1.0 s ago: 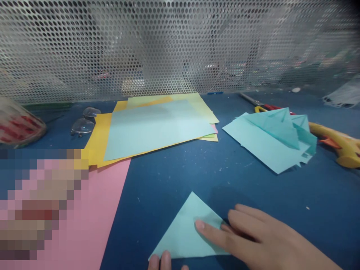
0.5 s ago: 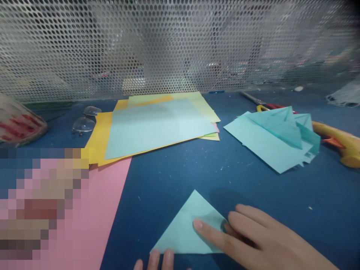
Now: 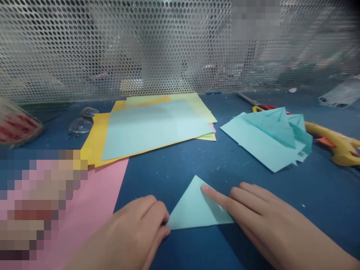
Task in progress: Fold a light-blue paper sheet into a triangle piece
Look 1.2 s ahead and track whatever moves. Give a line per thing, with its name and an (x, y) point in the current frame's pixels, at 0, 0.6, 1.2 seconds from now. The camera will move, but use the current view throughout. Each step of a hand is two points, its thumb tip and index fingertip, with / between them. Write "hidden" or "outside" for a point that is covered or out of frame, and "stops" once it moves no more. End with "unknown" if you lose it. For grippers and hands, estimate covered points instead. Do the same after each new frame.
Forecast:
left hand: (167, 221)/(170, 219) (157, 216)/(160, 239) (147, 213)/(154, 237)
right hand: (245, 208)/(203, 191) (211, 197)/(228, 224) (214, 200)/(208, 205)

